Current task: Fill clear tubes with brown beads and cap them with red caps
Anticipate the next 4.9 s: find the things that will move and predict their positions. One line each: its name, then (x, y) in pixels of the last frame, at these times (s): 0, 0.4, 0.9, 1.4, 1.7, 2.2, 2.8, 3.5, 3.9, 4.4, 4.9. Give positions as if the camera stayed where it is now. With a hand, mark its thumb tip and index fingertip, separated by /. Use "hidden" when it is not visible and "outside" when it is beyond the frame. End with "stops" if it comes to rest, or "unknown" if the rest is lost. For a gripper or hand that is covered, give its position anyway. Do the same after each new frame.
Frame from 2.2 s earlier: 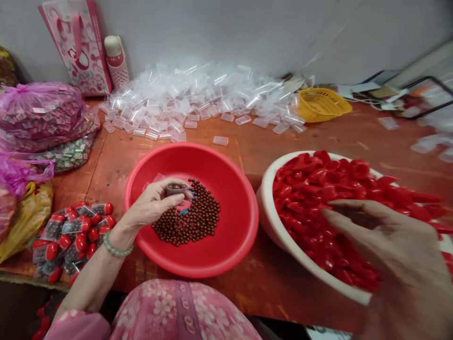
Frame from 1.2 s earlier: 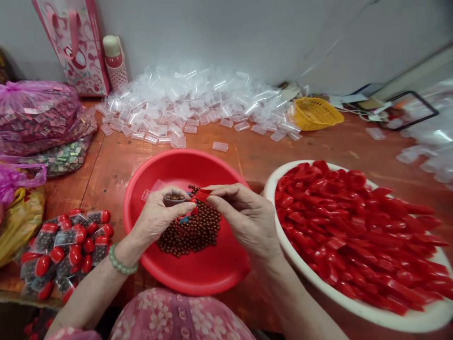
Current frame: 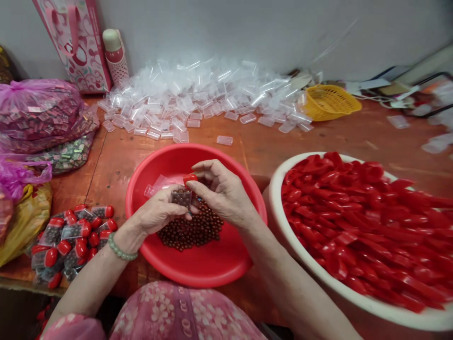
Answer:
clear plastic tube: (182, 198) (181, 198) (177, 197) (177, 201) (174, 199) (178, 203) (182, 199) (177, 199) (180, 201) (146, 212) hidden
red plastic cap: (190, 179) (191, 180) (181, 187) (180, 190) (177, 190) (181, 187) (185, 184) (177, 184) (178, 189) (147, 201) hidden
left hand: (191, 214)/(195, 200) (195, 206)/(195, 202) (193, 204)/(187, 210) (195, 209)/(185, 212) (192, 204)/(185, 214) (179, 182)/(187, 208) (172, 171)/(193, 201) (169, 171)/(191, 196) (175, 178)/(183, 189) (143, 190)/(156, 216) (100, 210)/(97, 207)
right hand: (187, 183)/(188, 172) (193, 182)/(189, 170) (185, 189)/(182, 187) (184, 194)/(182, 192) (182, 192)/(178, 192) (170, 208)/(174, 181) (178, 202)/(184, 175) (171, 205)/(169, 179) (171, 209)/(170, 182) (164, 228)/(154, 186) (173, 191)/(172, 187)

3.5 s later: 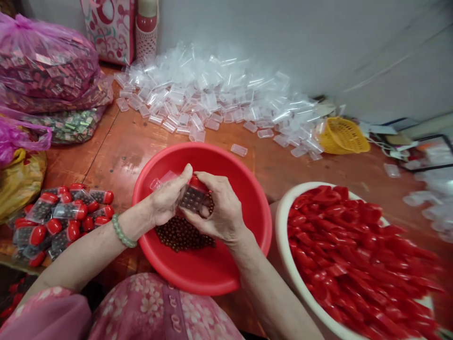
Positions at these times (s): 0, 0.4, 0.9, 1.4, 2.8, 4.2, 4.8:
clear plastic tube: (194, 199) (195, 200) (160, 207) hidden (101, 188) stops
red plastic cap: (199, 183) (198, 188) (164, 195) hidden (108, 180) stops
clear plastic tube: hidden hidden hidden (179, 195) (209, 200) (187, 230) (184, 223)
left hand: (189, 167)/(211, 199) (194, 176)/(203, 190) (163, 184)/(171, 215) (103, 194)/(99, 188) (205, 205)/(192, 191) (179, 190)/(181, 194) (194, 177)/(192, 179)
right hand: (184, 204)/(194, 177) (184, 208)/(195, 181) (174, 228)/(176, 181) (181, 188)/(180, 183) (220, 207)/(199, 188) (190, 239)/(189, 245) (184, 238)/(170, 221)

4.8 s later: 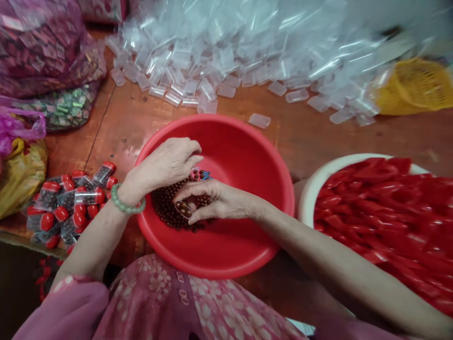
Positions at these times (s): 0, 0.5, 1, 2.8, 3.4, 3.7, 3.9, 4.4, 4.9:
clear plastic tube: (186, 208) (201, 192) (197, 189) (193, 185) (184, 178) (181, 178) (182, 180) (186, 179) (189, 183)
red plastic cap: hidden hidden hidden outside (234, 193) (225, 192) (217, 197) (220, 182) (218, 189)
left hand: (198, 157)/(196, 160) (209, 205)/(217, 179) (201, 199)/(208, 183) (219, 203)/(213, 183) (212, 192)/(202, 174) (207, 186)/(201, 179) (208, 188)/(200, 186) (213, 187)/(203, 186) (216, 199)/(215, 191)
right hand: (186, 224)/(171, 207) (204, 210)/(189, 183) (197, 205)/(191, 186) (436, 228)/outside (238, 197)/(247, 188) (226, 200)/(226, 190) (214, 204)/(208, 194) (219, 190)/(223, 179) (210, 194)/(205, 182)

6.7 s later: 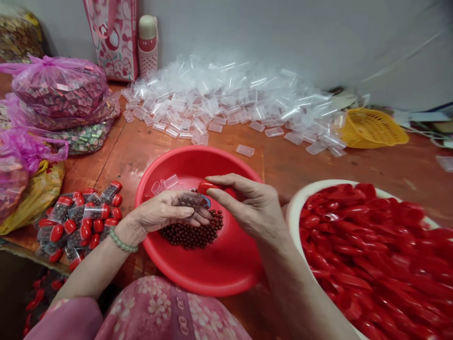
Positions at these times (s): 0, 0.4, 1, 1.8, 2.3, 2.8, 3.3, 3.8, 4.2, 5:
clear plastic tube: (190, 201) (182, 200) (168, 198) (165, 210) (150, 211) (130, 213) (111, 195) (103, 188) stops
red plastic cap: (206, 188) (191, 193) (183, 191) (178, 198) (172, 201) (166, 204) (96, 185) (104, 180) stops
clear plastic tube: hidden hidden hidden hidden hidden hidden (181, 187) (184, 191) (196, 188) (178, 232)
red plastic basin: (205, 221) (205, 221) (205, 221) (205, 221) (205, 221) (205, 221) (205, 221) (205, 221) (201, 213) (200, 202)
left hand: (197, 213)/(208, 206) (197, 212)/(204, 210) (192, 202)/(197, 204) (181, 188)/(183, 199) unknown
right hand: (209, 191)/(205, 183) (193, 196)/(192, 190) (175, 213)/(183, 182) (171, 218)/(172, 191) unknown

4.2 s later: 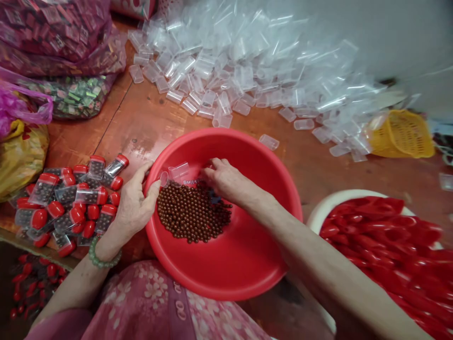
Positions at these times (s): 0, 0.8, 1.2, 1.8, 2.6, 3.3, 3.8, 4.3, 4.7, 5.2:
clear plastic tube: (207, 177) (182, 225) (187, 232) (202, 217) (206, 206) (210, 196) (219, 203) (226, 195) (232, 204) (235, 205)
red plastic cap: hidden hidden hidden hidden hidden hidden hidden hidden (410, 262) (344, 238)
red plastic basin: (224, 213) (225, 200) (228, 202) (227, 219) stops
left hand: (161, 181)/(158, 163) (164, 180)/(162, 164) (171, 191)/(169, 166) (212, 229)/(214, 225) (223, 221)/(219, 210) (228, 216)/(222, 202) (234, 214)/(230, 203) (243, 209)/(236, 198) (248, 222)/(243, 198) (252, 230)/(249, 204)
right hand: (213, 180)/(204, 181) (187, 244)/(178, 236) (194, 243)/(175, 232) (223, 235)/(199, 218) (285, 217)/(271, 191) (311, 242)/(304, 246) (311, 240)/(305, 245) unknown

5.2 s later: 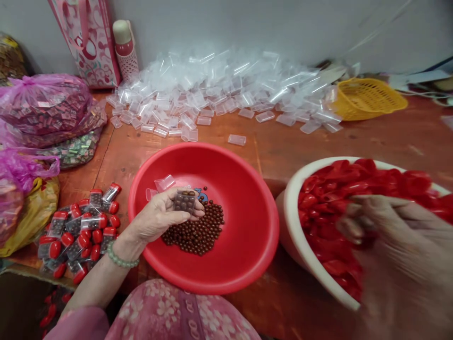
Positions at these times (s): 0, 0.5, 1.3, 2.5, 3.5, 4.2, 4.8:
clear plastic tube: (185, 201) (182, 205) (177, 202) (163, 193) (172, 201) (173, 200) (176, 204)
red plastic cap: (285, 208) (200, 199) (199, 198) (187, 197) (175, 189) (174, 188) (174, 195)
left hand: (196, 216)/(197, 198) (195, 221)/(201, 204) (199, 209)/(190, 201) (182, 198)/(176, 192) (187, 208)/(192, 202) (188, 206)/(191, 199) (186, 209)/(185, 208)
right hand: (340, 199)/(348, 200) (188, 215)/(182, 205) (235, 134)/(205, 160) (188, 203)/(183, 196) (177, 189)/(170, 183) (175, 189)/(168, 181) (174, 194)/(167, 195)

